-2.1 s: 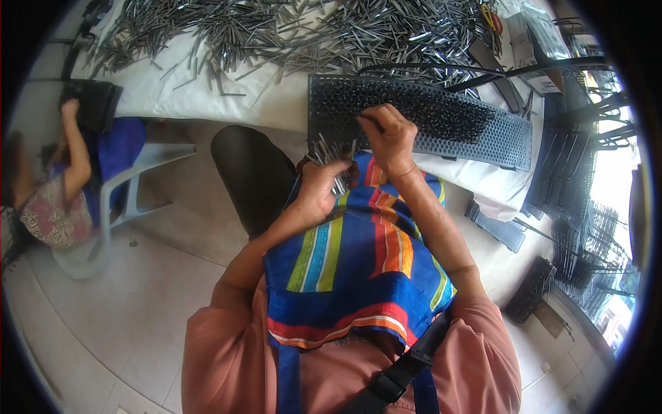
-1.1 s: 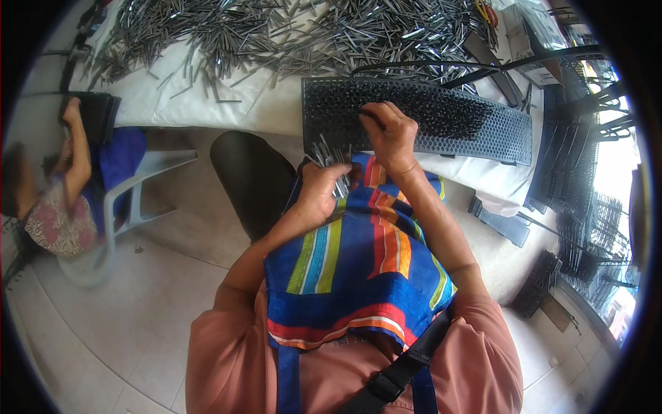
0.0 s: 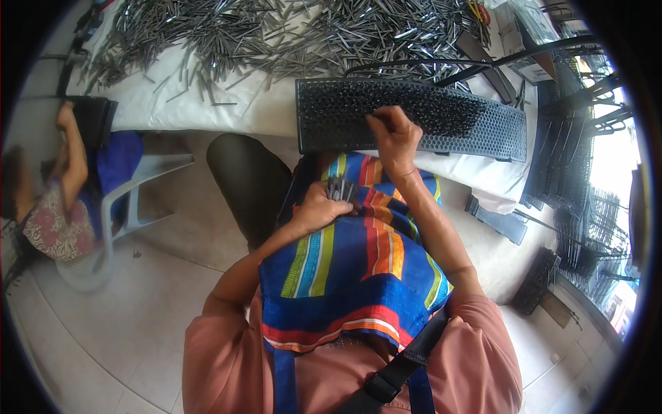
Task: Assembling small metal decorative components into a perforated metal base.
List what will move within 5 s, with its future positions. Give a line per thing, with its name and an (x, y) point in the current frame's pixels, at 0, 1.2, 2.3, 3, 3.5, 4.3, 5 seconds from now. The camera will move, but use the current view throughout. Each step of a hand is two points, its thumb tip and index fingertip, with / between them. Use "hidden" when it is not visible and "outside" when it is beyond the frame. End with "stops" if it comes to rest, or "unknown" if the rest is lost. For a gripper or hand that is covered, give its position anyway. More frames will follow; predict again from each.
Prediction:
bundle of thin metal tubes: (339, 193) (332, 175) (336, 158) (337, 157) (339, 158) (333, 171) (357, 193)
left hand: (349, 200)/(354, 193) (350, 186)/(352, 181) (358, 165)/(357, 157) (358, 165)/(360, 155) (359, 164)/(360, 156) (351, 169)/(354, 169) (364, 206)/(370, 201)
right hand: (373, 119)/(375, 117) (376, 123)/(378, 119) (382, 122)/(382, 117) (392, 128)/(395, 123) (383, 127)/(384, 123) (361, 151)/(357, 152) (398, 122)/(400, 119)

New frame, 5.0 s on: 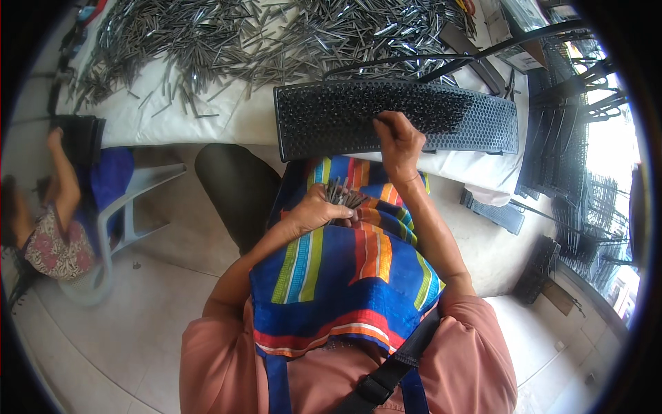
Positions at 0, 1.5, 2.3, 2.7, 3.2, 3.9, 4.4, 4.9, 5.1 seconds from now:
bundle of thin metal tubes: (342, 198) (341, 164) (342, 161) (342, 160) (344, 158) stops
left hand: (350, 211)/(356, 205) (359, 169)/(362, 164) (362, 165)/(365, 157) (361, 162)/(364, 156) (364, 159)/(366, 153) stops
right hand: (379, 123)/(381, 119) (373, 131)/(373, 127) (386, 132)/(391, 127) (377, 118)/(379, 113) (383, 131)/(386, 126) (383, 134)/(386, 130) (386, 130)/(389, 127) (380, 128)/(382, 124) (373, 137)/(375, 128)

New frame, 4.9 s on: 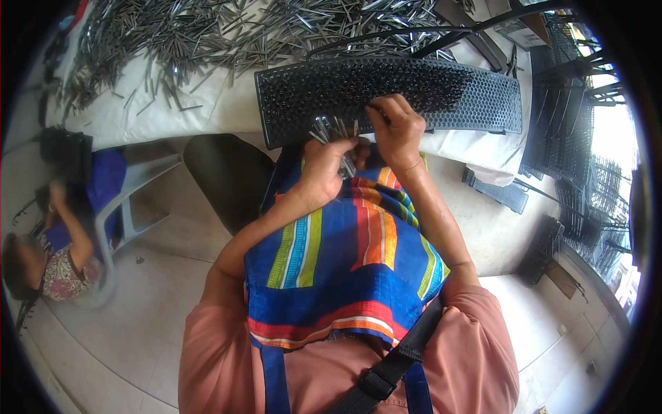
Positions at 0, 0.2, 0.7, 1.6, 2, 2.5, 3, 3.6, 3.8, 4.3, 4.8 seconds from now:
bundle of thin metal tubes: (336, 138) (335, 137) (336, 168) (291, 163) (273, 163) (268, 163) (267, 162) (270, 161) (266, 162) (269, 160) (272, 164)
left hand: (355, 139)/(357, 133) (355, 139)/(357, 132) (343, 180)/(350, 170) (313, 165)/(315, 158) (289, 162)/(291, 153) (284, 162)/(286, 152) (283, 157)/(285, 149) (285, 160)/(288, 149) (285, 160)/(287, 149) (286, 156)/(287, 148) (291, 162)/(292, 152)
right hand: (370, 108)/(373, 104) (363, 118)/(366, 109) (381, 105)/(383, 101) (313, 158)/(315, 156) (296, 128)/(299, 124) (279, 122)/(277, 116) (288, 135)/(289, 128) (288, 125)/(286, 118) (288, 138)/(285, 130) (293, 139)/(292, 135) (298, 118)/(297, 112)

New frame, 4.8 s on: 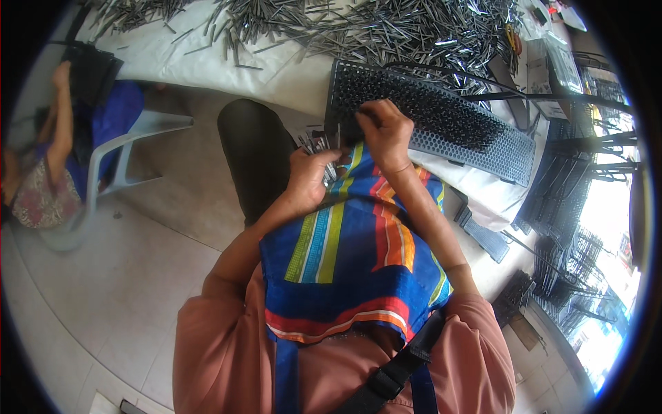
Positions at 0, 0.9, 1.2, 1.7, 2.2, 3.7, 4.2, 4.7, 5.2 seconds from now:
bundle of thin metal tubes: (319, 148) (326, 147) (329, 146) (333, 149) (342, 167) (345, 148) (348, 148) (347, 148) (354, 146)
left hand: (339, 152)/(341, 144) (347, 149)/(348, 143) (348, 146)/(351, 139) (352, 152)/(353, 143) (356, 180)/(359, 171) (363, 153)/(366, 145) (366, 152)/(369, 144) (368, 152)/(371, 143) (375, 154)/(378, 144)
right hand: (363, 114)/(365, 108) (364, 118)/(365, 112) (357, 136)/(357, 128) (371, 122)/(375, 116) (389, 115)/(391, 112) (380, 126)/(381, 121) (379, 125)/(380, 120) (399, 121)/(403, 118) (380, 143)/(382, 137)

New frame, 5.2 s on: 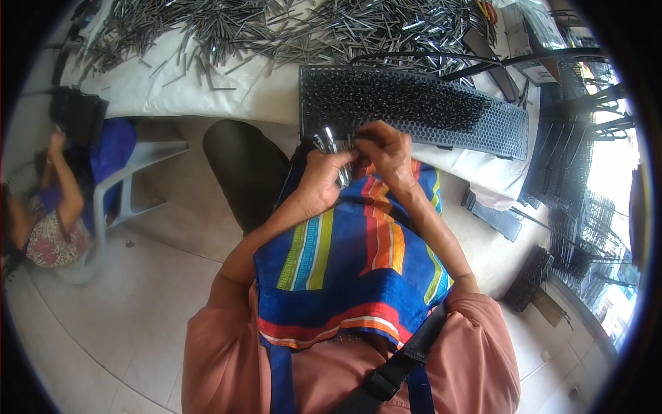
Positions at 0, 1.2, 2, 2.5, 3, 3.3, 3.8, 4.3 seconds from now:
bundle of thin metal tubes: (334, 148) (340, 153) (333, 163) stops
left hand: (357, 153)/(359, 142) (360, 157)/(363, 147) (351, 173)/(353, 165) (359, 163)/(362, 156) (351, 164)/(355, 156) stops
right hand: (361, 141)/(361, 135) (368, 143)/(369, 132) (377, 125)/(376, 120) (364, 154)/(363, 150) (398, 120)/(401, 118) (391, 115)/(394, 110) (391, 118)/(392, 114) (384, 120)/(384, 117)

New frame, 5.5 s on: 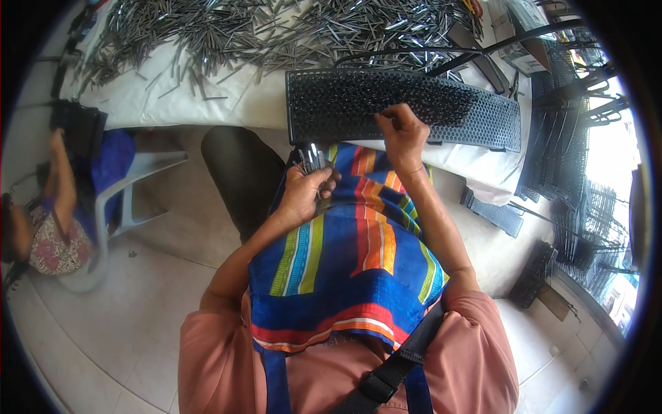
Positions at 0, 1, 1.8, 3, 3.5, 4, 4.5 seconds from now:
bundle of thin metal tubes: (313, 162) (312, 164) (287, 163) (287, 163) (290, 160) (295, 169) (295, 165)
left hand: (330, 170)/(332, 168) (328, 165)/(331, 162) (303, 165)/(303, 153) (303, 159)/(306, 152) (309, 159)/(313, 155) (311, 167)/(316, 163) (311, 162)/(313, 154)
right hand: (383, 117)/(388, 115) (371, 126)/(376, 119) (308, 120)/(308, 115) (306, 129)/(305, 124) (313, 150)/(315, 148) (329, 116)/(331, 113) (318, 134)/(320, 129)

